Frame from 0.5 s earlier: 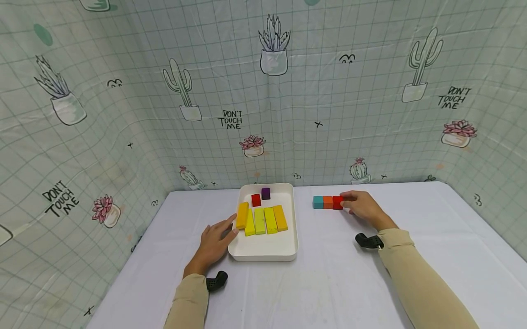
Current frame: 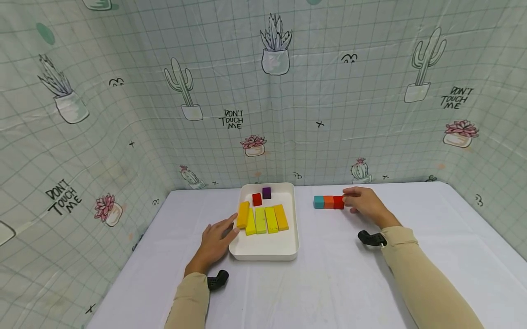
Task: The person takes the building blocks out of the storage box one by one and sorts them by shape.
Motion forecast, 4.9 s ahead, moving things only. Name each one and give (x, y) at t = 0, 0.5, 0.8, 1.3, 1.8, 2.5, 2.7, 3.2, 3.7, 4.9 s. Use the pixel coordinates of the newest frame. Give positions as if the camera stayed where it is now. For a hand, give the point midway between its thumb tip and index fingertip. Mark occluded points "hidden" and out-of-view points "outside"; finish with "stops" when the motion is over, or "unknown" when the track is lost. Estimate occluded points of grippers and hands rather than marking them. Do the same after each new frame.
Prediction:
right hand: (344, 195) (329, 180) (309, 179) (289, 183) (274, 188) (264, 193) (262, 193) (260, 194) (258, 197) (257, 200)

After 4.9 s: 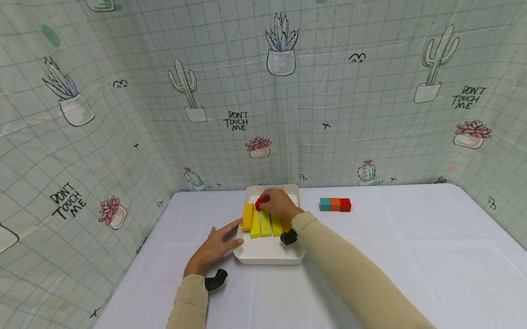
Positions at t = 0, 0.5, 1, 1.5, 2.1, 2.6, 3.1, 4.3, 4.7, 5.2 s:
red cube: (259, 204) (261, 201) (266, 201) (268, 200) (276, 199) (285, 202) (295, 201) (338, 197) (350, 194) (359, 196)
right hand: (262, 203) (263, 195) (268, 197) (270, 196) (278, 196) (286, 197) (298, 196) (340, 191) (353, 189) (362, 189)

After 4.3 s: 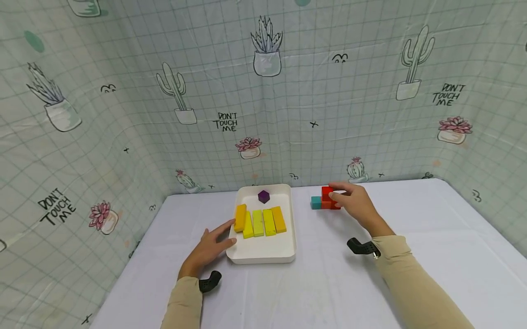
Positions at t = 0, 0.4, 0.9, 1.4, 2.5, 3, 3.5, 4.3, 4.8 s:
red cube: (328, 194) (339, 190) (348, 192) (348, 198) (345, 202) stops
right hand: (330, 188) (342, 185) (351, 185) (352, 192) (349, 197) (349, 197) (343, 187) (293, 186) (278, 188)

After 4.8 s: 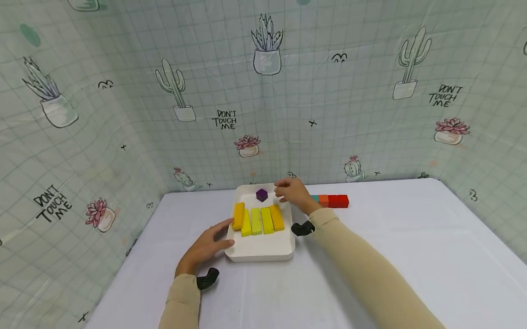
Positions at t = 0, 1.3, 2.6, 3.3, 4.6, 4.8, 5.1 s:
purple cube: (262, 195) (261, 196) (261, 196) (263, 191) (291, 189) (295, 189) (301, 190)
right hand: (277, 187) (265, 191) (264, 194) (266, 188) (295, 184) (299, 185) (305, 185)

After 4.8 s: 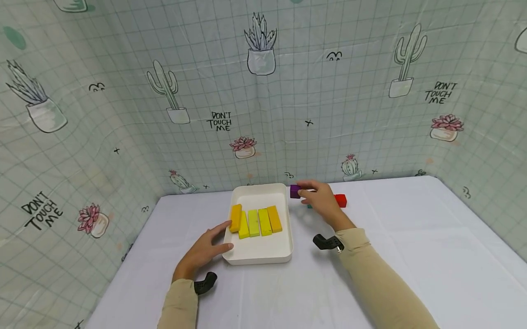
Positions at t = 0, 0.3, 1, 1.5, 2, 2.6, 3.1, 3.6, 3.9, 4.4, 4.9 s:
purple cube: (295, 191) (301, 191) (324, 190) (338, 187) (349, 186) (355, 193) (353, 198) (353, 200) stops
right hand: (299, 186) (305, 186) (328, 185) (343, 181) (352, 181) (358, 188) (356, 193) (356, 195) (355, 196) (355, 195) (344, 188)

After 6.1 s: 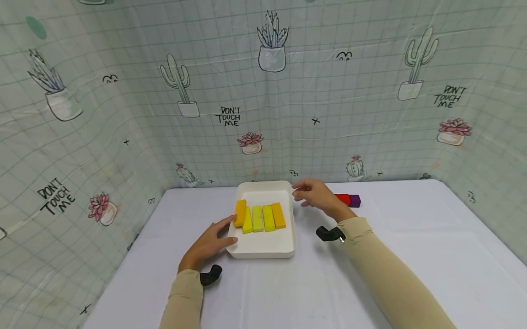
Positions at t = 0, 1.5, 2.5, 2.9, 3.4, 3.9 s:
right hand: (294, 190) (276, 204) (275, 210) (274, 209) (278, 202) (276, 201)

